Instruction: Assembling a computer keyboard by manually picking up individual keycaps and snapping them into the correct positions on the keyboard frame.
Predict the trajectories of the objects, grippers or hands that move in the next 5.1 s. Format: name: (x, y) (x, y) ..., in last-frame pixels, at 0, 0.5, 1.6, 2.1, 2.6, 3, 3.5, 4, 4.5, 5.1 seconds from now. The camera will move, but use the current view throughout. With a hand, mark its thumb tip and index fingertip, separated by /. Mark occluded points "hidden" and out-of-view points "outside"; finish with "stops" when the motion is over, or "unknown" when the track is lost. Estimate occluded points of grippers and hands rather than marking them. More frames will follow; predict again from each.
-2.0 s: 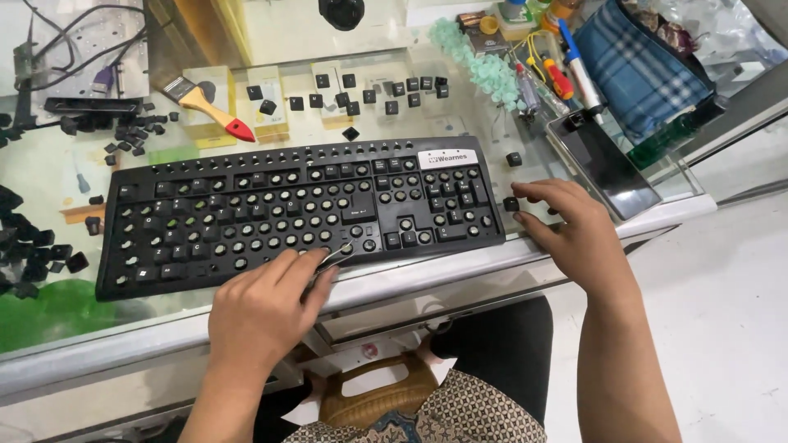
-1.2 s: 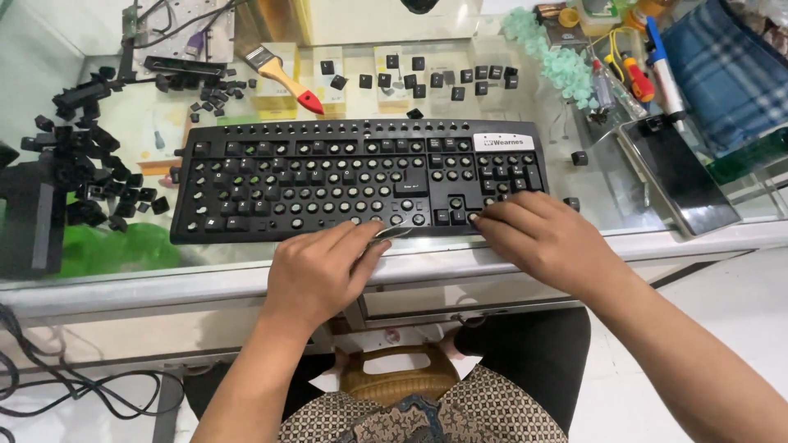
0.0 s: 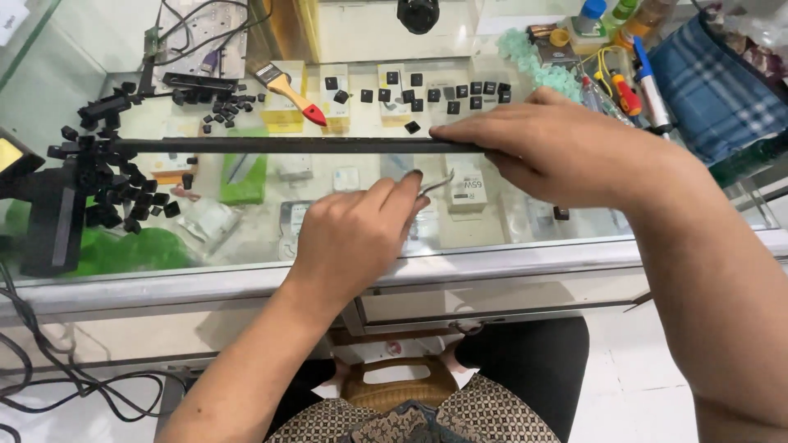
black keyboard: (339, 145) (351, 127) (366, 107) (361, 101) (351, 97) (345, 107) (345, 167) (360, 194) (350, 194) (350, 194)
metal tweezers: (433, 185) (434, 144) (450, 104) (441, 91) (430, 105) (421, 117) (348, 176) (372, 250) (368, 244) (366, 240)
black keycap: hidden hidden hidden hidden hidden hidden (426, 154) hidden hidden (469, 228)
left hand: (424, 200)/(414, 178) (419, 151)/(416, 138) (424, 112)/(420, 125) (405, 104)/(408, 103) (418, 86)/(411, 99) (375, 152)/(393, 164) (356, 196)/(334, 168) (364, 250)/(350, 241) (362, 252)/(348, 238) (363, 248)/(353, 232)
right hand: (493, 156)/(440, 132) (501, 131)/(442, 107) (500, 105)/(449, 74) (462, 84)/(440, 76) (446, 79)/(428, 72) (447, 99)/(432, 88) (449, 200)/(426, 170) (463, 226)/(435, 195) (482, 223)/(478, 150) (478, 238)/(474, 165)

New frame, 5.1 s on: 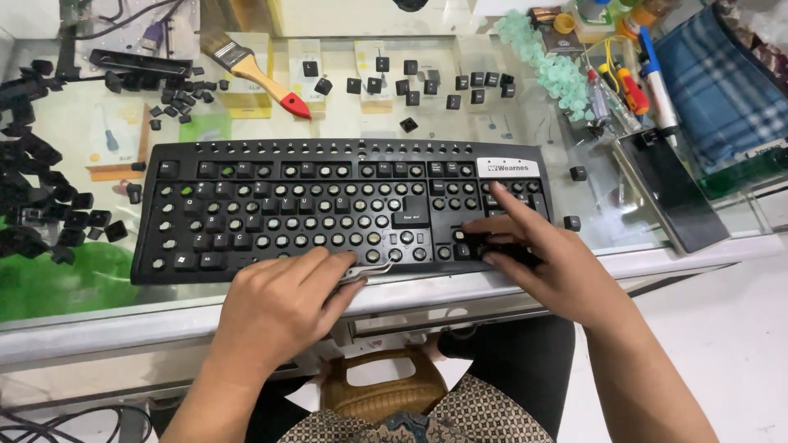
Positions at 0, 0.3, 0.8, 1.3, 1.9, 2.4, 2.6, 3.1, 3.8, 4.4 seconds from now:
metal tweezers: (366, 269) (360, 270) (356, 261) (353, 261) stops
black keycap: (571, 223) (569, 222) (564, 221) (568, 223) (443, 250) stops
left hand: (364, 280)/(350, 261) (358, 277)/(346, 259) (353, 268)/(341, 256) (354, 268)/(340, 258) (353, 265)/(340, 260) stops
right hand: (492, 262)/(492, 183) (562, 233)/(548, 204) (578, 229)/(566, 214) (571, 236)/(571, 220) (451, 265)/(450, 256) (449, 261)/(447, 249) (450, 261)/(447, 252) (503, 249)/(491, 225) (480, 268)/(495, 252) (477, 249)/(478, 230)

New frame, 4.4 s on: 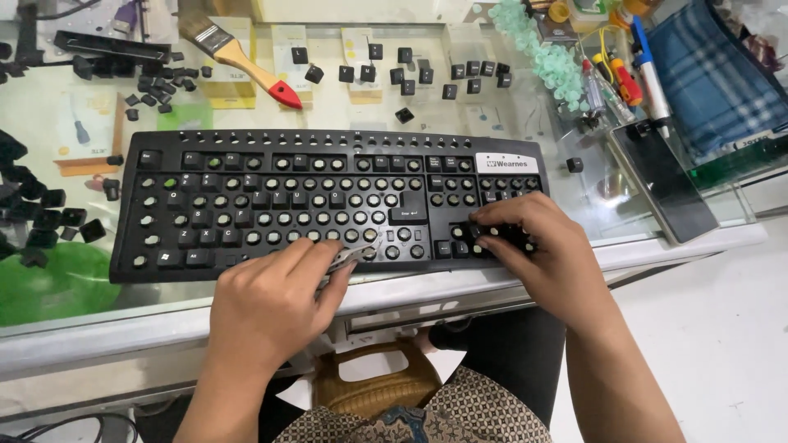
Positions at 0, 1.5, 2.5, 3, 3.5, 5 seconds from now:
right hand: (479, 243)/(481, 225) (460, 242)/(467, 221) (476, 238)/(476, 234) (470, 238)/(466, 232) (471, 238)/(470, 236) (475, 237)/(471, 205)

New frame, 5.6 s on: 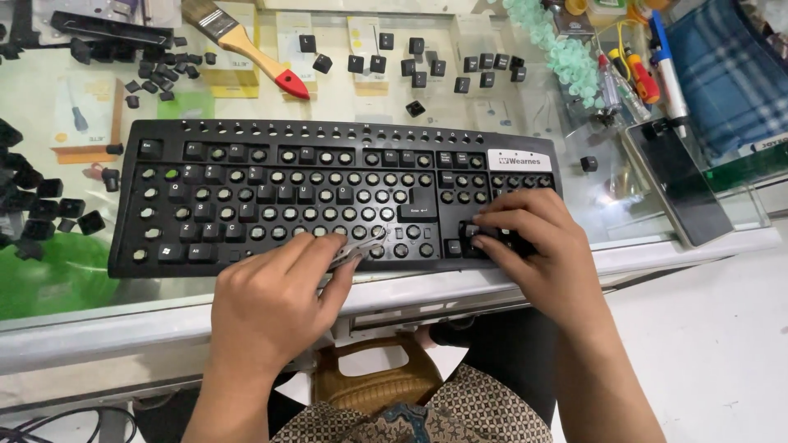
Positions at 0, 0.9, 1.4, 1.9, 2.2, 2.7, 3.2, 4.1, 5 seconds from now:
metal tweezers: (356, 249) outside hidden hidden hidden (334, 389) (292, 271) (294, 271) (300, 268)
black keycap: (470, 230) (507, 224) (528, 247) (487, 254) (486, 249) (496, 249) (482, 249) (474, 248) (471, 243)
left hand: (355, 254)/(340, 242) (388, 429)/outside outside (430, 394)/outside (438, 428)/outside outside/(376, 412) (355, 286)/(308, 282) (350, 286)/(313, 285) (351, 283)/(317, 281)
right hand: (476, 238)/(478, 223) (505, 232)/(519, 217) (531, 260)/(532, 229) (484, 273)/(503, 249) (481, 264)/(507, 240) (504, 261)/(508, 243) (483, 265)/(485, 239) (484, 263)/(480, 245) (473, 257)/(475, 246)

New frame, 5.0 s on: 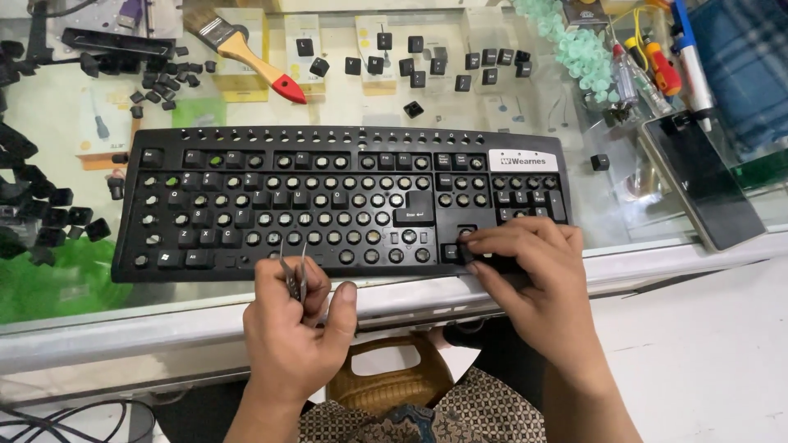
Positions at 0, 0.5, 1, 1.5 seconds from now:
black keycap: (468, 250) (472, 251) (474, 231) (461, 234)
right hand: (470, 264)/(471, 253) (466, 265)/(483, 245) (449, 244)/(482, 229) (479, 242)/(472, 212)

